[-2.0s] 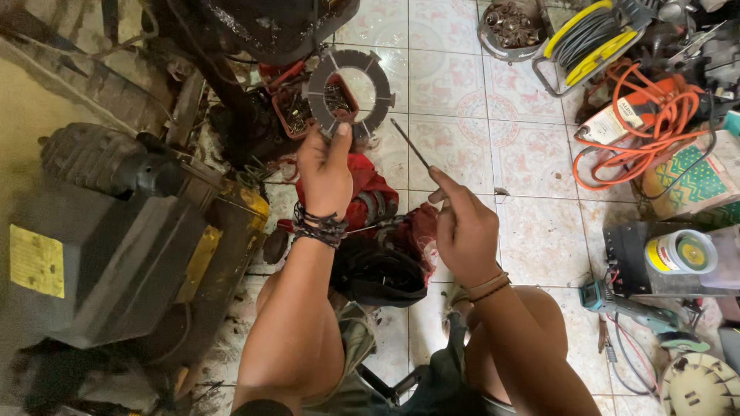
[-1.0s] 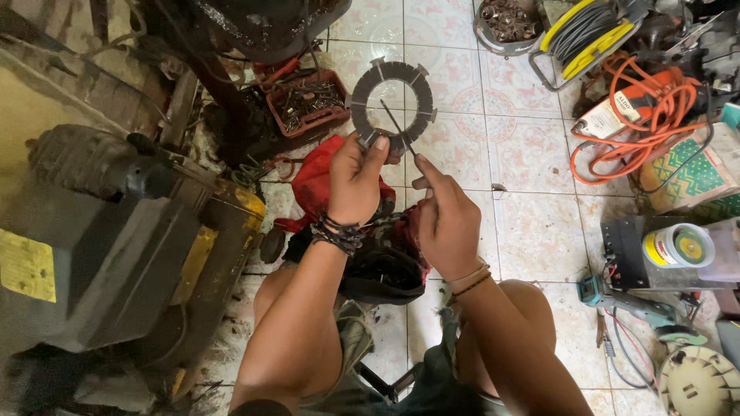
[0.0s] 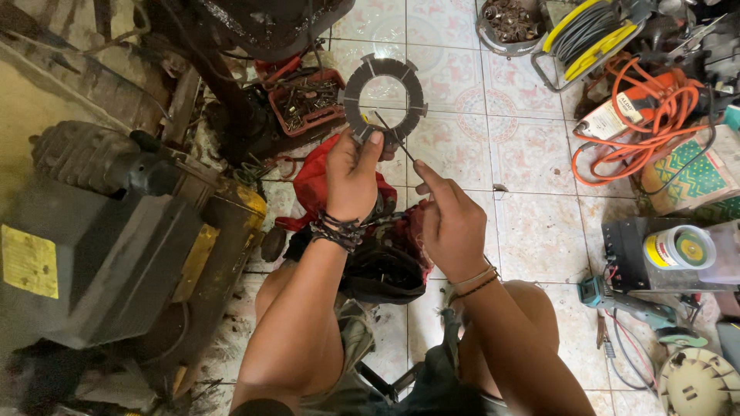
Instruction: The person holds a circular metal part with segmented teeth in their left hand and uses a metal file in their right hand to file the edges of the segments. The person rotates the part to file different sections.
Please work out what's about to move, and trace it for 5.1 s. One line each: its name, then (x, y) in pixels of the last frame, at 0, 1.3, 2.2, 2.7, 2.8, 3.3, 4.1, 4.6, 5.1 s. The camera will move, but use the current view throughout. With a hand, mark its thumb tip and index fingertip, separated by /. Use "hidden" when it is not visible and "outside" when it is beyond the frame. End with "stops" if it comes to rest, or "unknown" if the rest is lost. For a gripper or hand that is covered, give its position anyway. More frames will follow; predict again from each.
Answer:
dark toothed clutch plate ring: (384, 101) (352, 91) (401, 110) (383, 102) (374, 98) (390, 108) (394, 108) (397, 107) (404, 110)
thin dark metal file blade: (408, 155) (426, 152) (407, 139) (401, 148) (399, 151) (399, 146) (435, 144) stops
left hand: (370, 133)/(377, 139) (333, 131)/(342, 134) (387, 141)/(393, 146) (370, 133)/(377, 140) (365, 129)/(372, 137) (375, 139)/(381, 149) (383, 138)/(392, 143) (389, 143)/(397, 143) (397, 147)/(405, 150)
right hand: (439, 197)/(417, 164) (452, 195)/(436, 163) (430, 189)/(419, 156) (429, 192)/(412, 157) (430, 197)/(409, 162) (433, 194)/(410, 159) (448, 186)/(444, 150) stops

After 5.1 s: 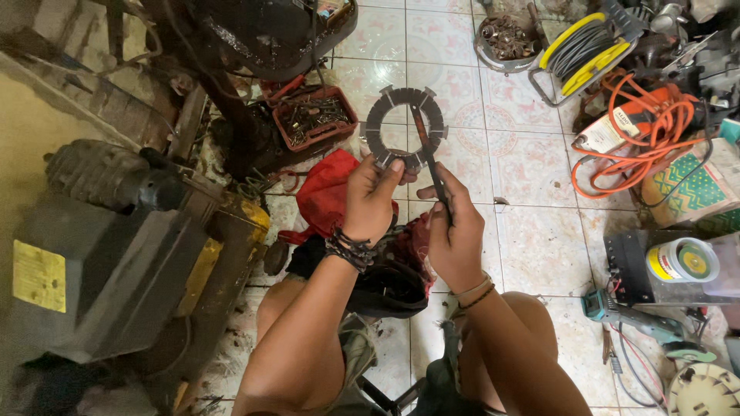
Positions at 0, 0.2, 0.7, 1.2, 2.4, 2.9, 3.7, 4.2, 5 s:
dark toothed clutch plate ring: (404, 128) (404, 132) (400, 130) (397, 129) (328, 112) (350, 118) (390, 127) (387, 126) (372, 124)
thin dark metal file blade: (429, 159) (427, 164) (427, 161) (424, 161) (399, 168) (401, 167) (409, 166) (403, 167) (397, 172)
left hand: (397, 164)/(405, 167) (390, 162)/(398, 166) (392, 163)/(402, 167) (398, 164)/(407, 167) (336, 145)/(346, 139) (361, 150)/(372, 152) (373, 158)/(382, 164) (373, 155)/(382, 167) (364, 153)/(371, 162)
right hand: (444, 205)/(439, 167) (442, 205)/(435, 168) (441, 205)/(437, 167) (441, 204)/(431, 167) (428, 219)/(410, 180) (429, 219)/(411, 178) (435, 216)/(421, 177) (434, 217)/(415, 177) (429, 220)/(408, 184)

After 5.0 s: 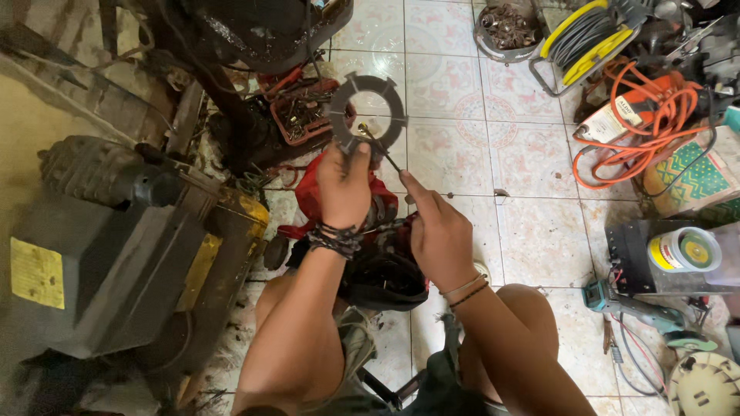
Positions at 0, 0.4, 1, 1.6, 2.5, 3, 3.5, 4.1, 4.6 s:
dark toothed clutch plate ring: (367, 116) (354, 114) (366, 109) (384, 114) (396, 122) (444, 150) (425, 148) (402, 136) (392, 133)
thin dark metal file blade: (393, 164) (391, 169) (411, 158) (414, 148) (433, 156) (475, 161) (473, 146) (464, 145) (442, 148)
left hand: (359, 145)/(366, 154) (346, 143)/(355, 150) (356, 143)/(363, 148) (373, 148)/(378, 149) (388, 154)/(396, 157) (443, 189)/(443, 184) (429, 179)/(431, 180) (412, 163)/(413, 176) (403, 166)/(402, 179)
right hand: (426, 213)/(404, 176) (427, 216)/(402, 179) (437, 202)/(421, 170) (445, 195)/(427, 158) (438, 198)/(438, 159) (468, 178)/(491, 147) (468, 177)/(483, 145) (462, 179)/(471, 146) (451, 187)/(458, 146)

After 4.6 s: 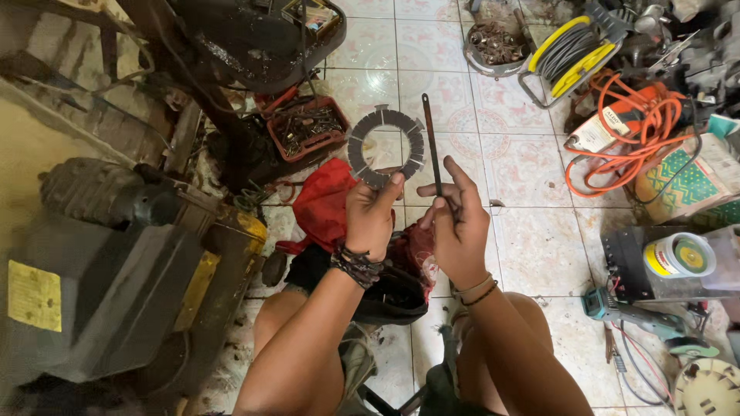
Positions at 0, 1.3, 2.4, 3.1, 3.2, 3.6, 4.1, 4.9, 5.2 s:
dark toothed clutch plate ring: (386, 148) (378, 142) (387, 147) (370, 137) (372, 137) (369, 137) (369, 137) (364, 138) (374, 143)
thin dark metal file blade: (435, 162) (418, 183) (432, 170) (394, 177) (406, 177) (424, 177) (416, 180) (419, 181) (413, 176)
left hand: (398, 180)/(397, 193) (392, 172)/(396, 183) (388, 179)/(396, 172) (369, 167)/(375, 152) (370, 169)/(375, 156) (368, 167)/(377, 155) (369, 164)/(379, 169) (379, 169)/(383, 166) (389, 173)/(391, 162)
right hand: (445, 199)/(450, 160) (425, 208)/(419, 175) (451, 192)/(438, 172) (421, 209)/(403, 189) (435, 201)/(418, 180) (445, 203)/(435, 178) (439, 198)/(421, 180) (433, 206)/(424, 176) (432, 203)/(420, 176)

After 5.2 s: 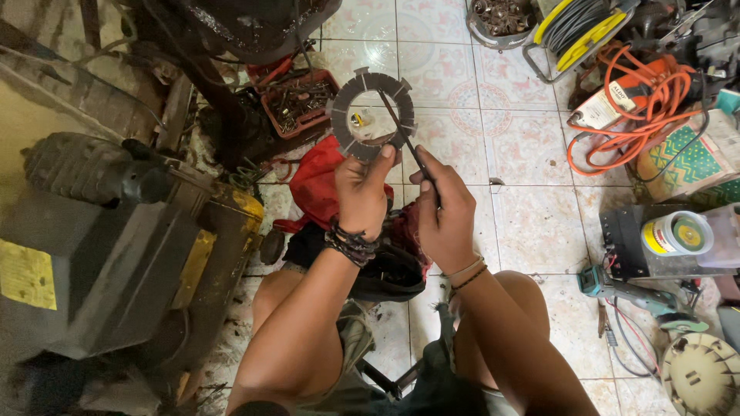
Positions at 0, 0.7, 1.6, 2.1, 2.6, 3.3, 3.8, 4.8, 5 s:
dark toothed clutch plate ring: (372, 116) (363, 115) (367, 117) (357, 114) (353, 114) (364, 122) (349, 117) (354, 119) (360, 123)
thin dark metal file blade: (413, 150) (404, 146) (404, 147) (398, 148) stops
left hand: (387, 147)/(389, 136) (380, 146)/(382, 134) (385, 148)/(384, 138) (375, 146)/(373, 132) (372, 146)/(374, 136) (384, 155)/(384, 143) (371, 146)/(374, 136) (375, 151)/(377, 141) (382, 154)/(385, 148)

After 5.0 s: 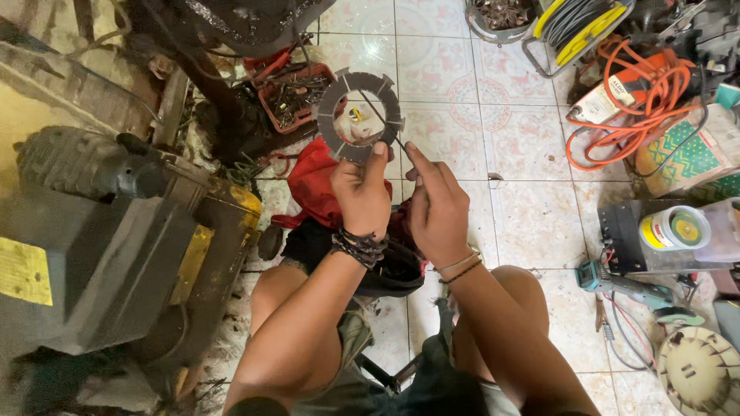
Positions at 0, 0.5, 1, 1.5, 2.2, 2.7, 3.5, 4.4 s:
dark toothed clutch plate ring: (358, 117) (366, 120) (367, 121) (359, 120) (337, 113) (352, 116) (339, 112) (345, 116)
left hand: (380, 148)/(383, 141) (387, 153)/(392, 150) (388, 153)/(388, 143) (381, 149)/(386, 147) (362, 139)/(370, 141) (374, 139)/(382, 145) (364, 135)/(371, 136) (370, 142)/(377, 141)

